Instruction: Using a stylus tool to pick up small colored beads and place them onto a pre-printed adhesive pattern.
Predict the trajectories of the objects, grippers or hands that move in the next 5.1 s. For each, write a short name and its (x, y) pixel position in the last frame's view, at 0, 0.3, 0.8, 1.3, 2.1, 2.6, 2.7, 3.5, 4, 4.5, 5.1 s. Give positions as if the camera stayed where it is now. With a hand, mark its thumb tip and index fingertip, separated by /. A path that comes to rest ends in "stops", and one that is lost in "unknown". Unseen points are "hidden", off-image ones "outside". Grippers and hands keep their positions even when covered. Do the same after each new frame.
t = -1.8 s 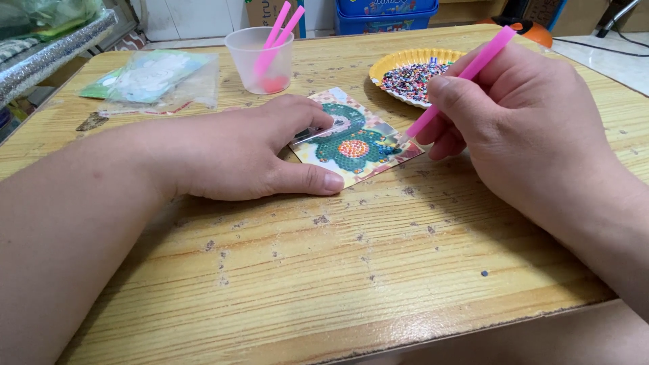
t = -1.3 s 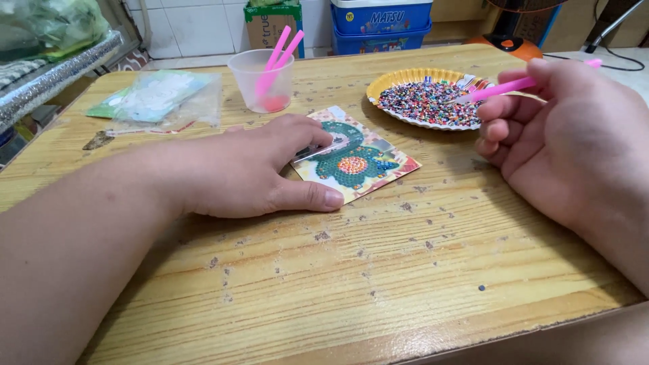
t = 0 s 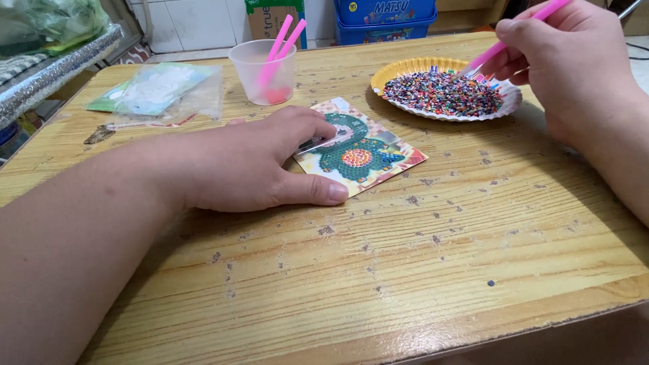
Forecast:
pink stylus pen: (513, 38) (523, 34) (514, 37) (475, 58) (473, 59) (494, 43) (494, 40) (469, 97) (463, 99) stops
right hand: (501, 24)/(500, 40) (510, 24)/(507, 38) (500, 27)/(499, 37) (463, 50)/(461, 60) (459, 51)/(460, 60) (483, 30)/(480, 45) (495, 24)/(483, 43) (453, 82)/(455, 98) (447, 86)/(448, 103) (449, 85)/(453, 100) (447, 87)/(448, 103)

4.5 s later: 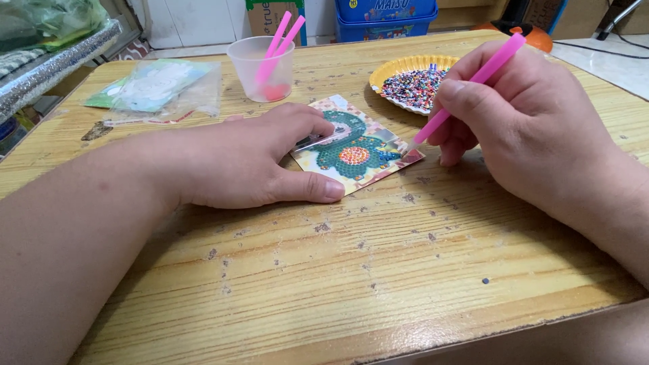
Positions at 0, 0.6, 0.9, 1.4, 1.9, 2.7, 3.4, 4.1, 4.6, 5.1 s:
pink stylus pen: (462, 96) (458, 96) (463, 95) (461, 94) (466, 91) (468, 90) (476, 78) (541, 14) (543, 30) (517, 45)
right hand: (446, 83)/(450, 98) (444, 85)/(445, 101) (447, 82)/(448, 103) (444, 79)/(444, 109) (447, 76)/(452, 99) (455, 68)/(454, 99) (458, 73)/(456, 85) (528, 8)/(519, 20) (529, 27)/(526, 31) (501, 42)/(498, 50)

